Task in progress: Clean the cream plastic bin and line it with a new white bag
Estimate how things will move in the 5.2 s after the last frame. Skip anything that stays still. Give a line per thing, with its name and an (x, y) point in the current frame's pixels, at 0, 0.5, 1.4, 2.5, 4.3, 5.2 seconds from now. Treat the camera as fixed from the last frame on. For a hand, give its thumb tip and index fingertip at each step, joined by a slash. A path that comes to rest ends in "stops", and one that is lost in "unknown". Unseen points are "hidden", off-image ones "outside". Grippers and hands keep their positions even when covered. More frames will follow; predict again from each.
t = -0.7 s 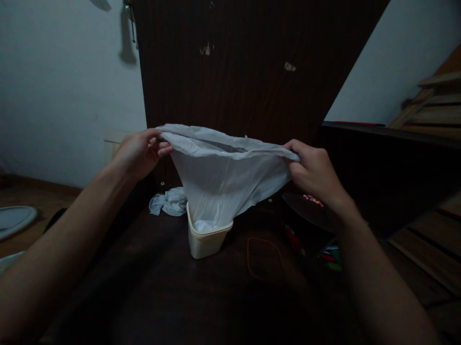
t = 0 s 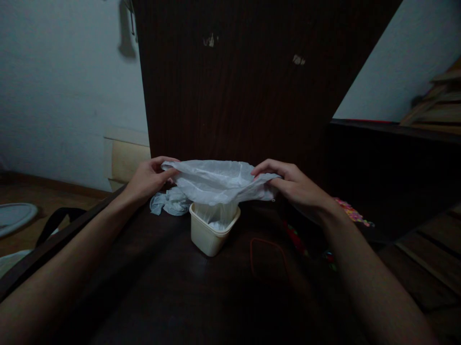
white plastic bin bag: (216, 188) (209, 222) (208, 219) (209, 237) (209, 241) (210, 242)
left hand: (181, 171)/(180, 164) (155, 212)/(142, 224) (197, 188)/(194, 194) unknown
right hand: (268, 183)/(252, 176) (253, 230)/(243, 232) (230, 196)/(232, 191) (234, 234)/(239, 242) (233, 215)/(231, 216) (229, 246)/(234, 255)

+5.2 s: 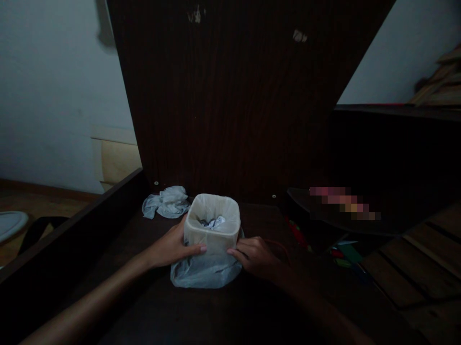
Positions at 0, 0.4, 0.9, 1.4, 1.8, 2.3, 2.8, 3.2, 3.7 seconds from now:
white plastic bin bag: (208, 247) (209, 247) (207, 248) (215, 257) (222, 259) (223, 258) (224, 257) stops
cream plastic bin: (212, 232) (212, 232) (212, 231) (219, 238) (224, 239) (225, 243) (225, 243) (226, 242) (227, 239)
red-brown bin rim ring: hidden hidden (269, 260) (268, 224) (229, 215) (228, 220) (228, 222) (228, 221) (227, 219)
left hand: (206, 249)/(205, 216) (200, 258)/(203, 233) (188, 208)/(191, 204) (206, 205)/(210, 203) (213, 189)/(217, 189) (216, 227)/(213, 201) (218, 236)/(213, 200) (216, 233)/(214, 199) (205, 241)/(199, 204)
right hand: (229, 250)/(235, 259) (240, 265)/(240, 249) (284, 303)/(264, 240) (271, 261)/(258, 197) (236, 250)/(220, 194) (237, 255)/(221, 196) (241, 246)/(230, 196) (240, 245)/(232, 196) (248, 253)/(245, 202)

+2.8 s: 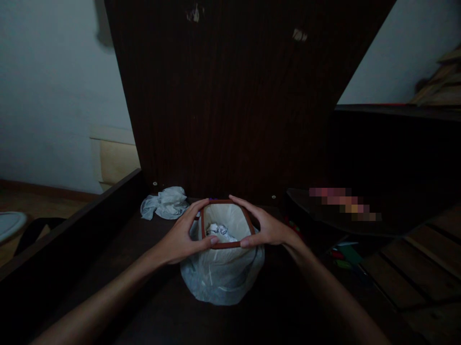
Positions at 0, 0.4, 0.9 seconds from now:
left hand: (216, 237)/(212, 201) (214, 234)/(212, 200) (203, 242)/(197, 204)
right hand: (240, 248)/(229, 197) (239, 247)/(231, 197) (247, 254)/(244, 202)

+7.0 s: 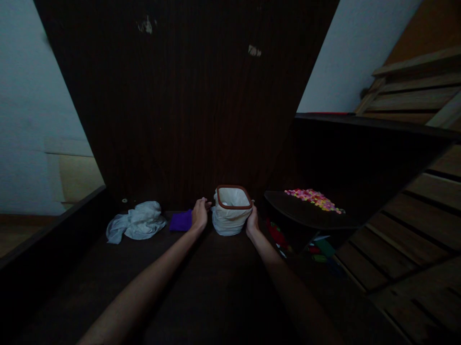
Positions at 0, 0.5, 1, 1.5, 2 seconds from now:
left hand: (210, 198)/(208, 196) (171, 204)/(172, 200) (174, 279)/(184, 253) (175, 295)/(186, 259) (175, 295)/(187, 259)
right hand: (247, 200)/(246, 198) (277, 199)/(273, 193) (192, 286)/(193, 259) (195, 290)/(192, 260) (193, 291)/(191, 260)

